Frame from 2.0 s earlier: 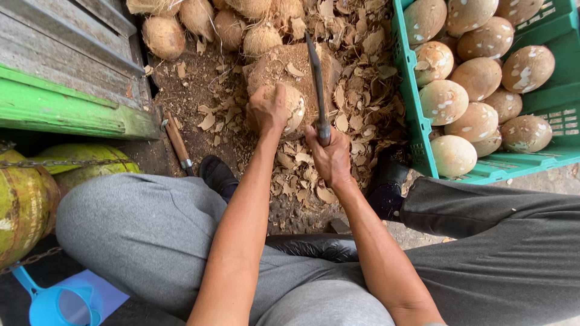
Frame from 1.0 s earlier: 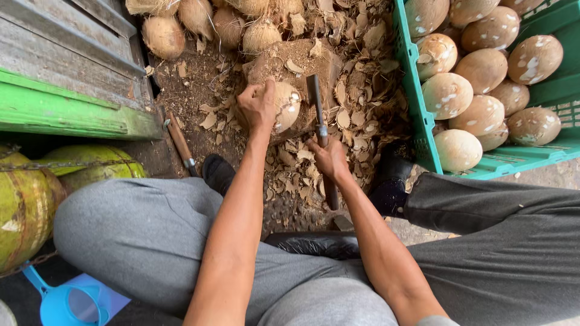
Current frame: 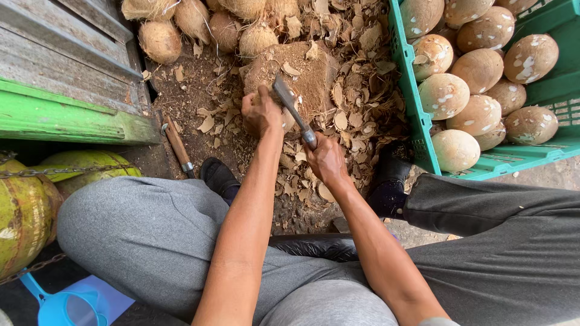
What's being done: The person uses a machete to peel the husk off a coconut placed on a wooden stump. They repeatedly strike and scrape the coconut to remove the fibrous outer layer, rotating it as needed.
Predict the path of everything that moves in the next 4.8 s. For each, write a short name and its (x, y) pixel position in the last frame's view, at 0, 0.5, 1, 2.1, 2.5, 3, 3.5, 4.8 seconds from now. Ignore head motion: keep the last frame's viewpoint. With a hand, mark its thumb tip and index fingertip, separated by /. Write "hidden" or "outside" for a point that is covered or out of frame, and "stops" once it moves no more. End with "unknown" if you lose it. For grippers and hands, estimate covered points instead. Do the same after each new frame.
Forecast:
machete with dark wooden handle: (306, 133) (323, 137) (339, 117) (314, 136) (307, 134) (318, 129) (322, 118) (318, 127)
left hand: (261, 86)/(262, 99) (264, 91)/(265, 99) (275, 88)/(273, 93) (268, 88)/(267, 106) (268, 86)/(267, 93) (266, 88)/(260, 89) (265, 86)/(264, 89) (269, 94)/(261, 90)
right hand: (309, 140)/(311, 148) (314, 147)/(329, 158) (318, 131)/(328, 151) (305, 154)/(307, 155) (302, 147)/(305, 156) (307, 140)/(310, 150) (307, 130)/(317, 150) (304, 138)/(311, 147)

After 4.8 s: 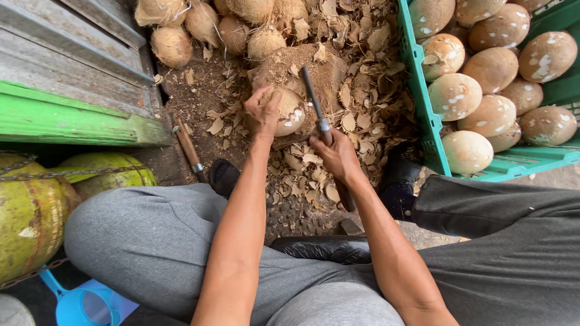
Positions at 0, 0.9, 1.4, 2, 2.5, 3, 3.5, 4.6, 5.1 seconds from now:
machete with dark wooden handle: (324, 128) (337, 111) (329, 135) (330, 117) (325, 137) (335, 122) (349, 108) (337, 119) (330, 129)
left hand: (277, 94)/(269, 90) (275, 93)/(274, 94) (272, 91)/(271, 94) (273, 91)/(271, 96) (268, 94)/(264, 97) (280, 92)/(271, 89) (281, 89)/(274, 90) (286, 90)/(279, 93) (288, 93)/(280, 98)
right hand: (310, 139)/(318, 147) (316, 133)/(322, 151) (315, 147)/(319, 155) (312, 135)/(320, 154) (316, 147)/(324, 155) (321, 133)/(331, 145) (326, 122)/(334, 144) (322, 134)/(332, 153) (317, 143)/(323, 156)

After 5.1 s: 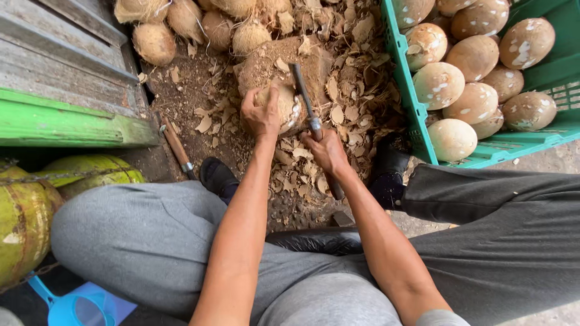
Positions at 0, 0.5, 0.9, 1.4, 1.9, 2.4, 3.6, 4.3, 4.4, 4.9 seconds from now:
partly shelled coconut: (277, 109) (273, 110) (270, 112) (267, 100) (273, 97) (273, 101) (272, 97) (269, 108) (265, 105) (266, 113)
machete with dark wooden handle: (314, 125) (315, 132) (317, 127) (316, 122) (337, 95) (343, 99) (306, 121) (321, 113) (310, 128) (305, 138)
left hand: (271, 90)/(263, 95) (266, 85)/(260, 92) (257, 86)/(248, 96) (263, 77)/(258, 88) (261, 70)/(260, 86) (263, 72)/(262, 88) (265, 68)/(261, 87) (254, 85)/(257, 87) (252, 89)/(259, 88) (255, 82)/(257, 83)
right hand: (302, 139)/(310, 151) (303, 138)/(313, 149) (304, 138)/(316, 149) (305, 134)/(313, 148) (315, 116)/(322, 135) (314, 115)/(319, 134) (301, 134)/(303, 145) (304, 127)/(315, 145) (293, 138)/(303, 154) (290, 142)/(292, 151)

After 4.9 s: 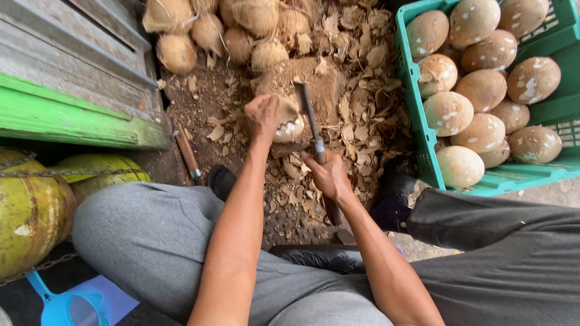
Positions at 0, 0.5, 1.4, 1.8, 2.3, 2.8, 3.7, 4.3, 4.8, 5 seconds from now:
partly shelled coconut: (281, 120) (281, 114) (282, 111) (282, 113) (288, 117) (290, 112) (284, 116) stops
machete with dark wooden handle: (318, 146) (334, 120) (318, 137) (320, 141) (328, 137) (333, 124) (329, 137) (348, 125) (324, 143) (320, 142)
left hand: (274, 88)/(275, 89) (272, 95)/(276, 96) (274, 91)/(274, 97) (274, 93)/(275, 99) (273, 96)/(270, 111) (284, 96)/(278, 101) (279, 91)/(279, 92) (281, 92)/(280, 103) (285, 86)/(282, 93) (276, 92)/(278, 94)
right hand: (303, 149)/(305, 158) (315, 142)/(319, 157) (309, 146)/(310, 154) (309, 147)/(311, 158) (318, 150)/(322, 152) (321, 142)/(328, 158) (317, 144)/(332, 158) (323, 134)/(330, 154) (308, 150)/(311, 160) (308, 153)/(319, 165)

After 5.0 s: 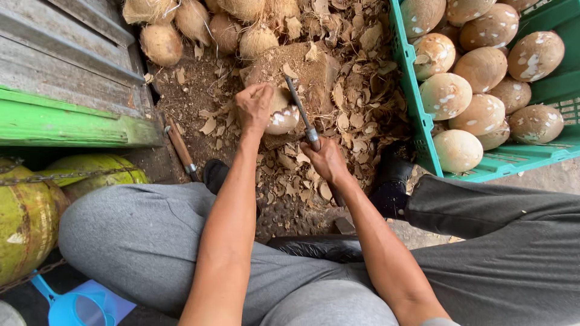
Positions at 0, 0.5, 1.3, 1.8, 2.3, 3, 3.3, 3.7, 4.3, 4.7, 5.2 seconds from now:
partly shelled coconut: (276, 110) (275, 114) (269, 117) (269, 114) (270, 114) (271, 117) (271, 115) (274, 115) (271, 118) (269, 119) (272, 115)
machete with dark wooden handle: (312, 136) (316, 145) (319, 132) (308, 138) (304, 136) (307, 136) (304, 135) (310, 135) (313, 140) (311, 135) (310, 122)
left hand: (264, 88)/(267, 89) (272, 86)/(257, 89) (261, 89)/(261, 94) (264, 86)/(258, 89) (262, 85)/(263, 96) (258, 92)/(258, 98) (258, 96)/(257, 105) (263, 89)/(260, 97) (258, 104)/(255, 107) (268, 100)/(257, 100) (264, 97)/(255, 98)
right hand: (301, 147)/(313, 159) (305, 159)/(314, 165) (304, 144)/(316, 159) (295, 144)/(298, 152) (296, 145)/(306, 159) (297, 148)/(299, 155) (296, 144)/(305, 158) (295, 150)/(302, 161) (303, 154)/(310, 163) (303, 143)/(312, 152) (298, 138)/(308, 153)

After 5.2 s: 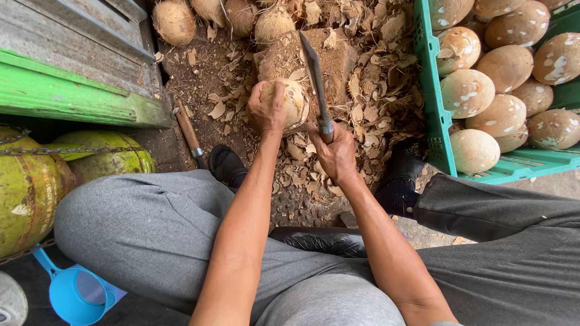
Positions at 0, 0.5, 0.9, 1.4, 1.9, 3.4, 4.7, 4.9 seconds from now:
machete with dark wooden handle: (324, 114) (328, 120) (317, 131) (339, 109) (320, 129) (319, 136) (317, 129) (332, 121)
left hand: (276, 84)/(267, 84) (279, 84)/(270, 86) (277, 87)/(265, 88) (280, 91)/(270, 86) (272, 86)/(263, 89) (268, 94)/(262, 89) (266, 86)/(264, 94) (270, 89)/(266, 89)
right hand: (310, 129)/(318, 146) (312, 129)/(317, 141) (307, 137)/(308, 146) (319, 125)/(325, 141) (309, 144)/(314, 151) (307, 151)/(313, 152) (307, 136)/(315, 149) (318, 133)/(325, 145)

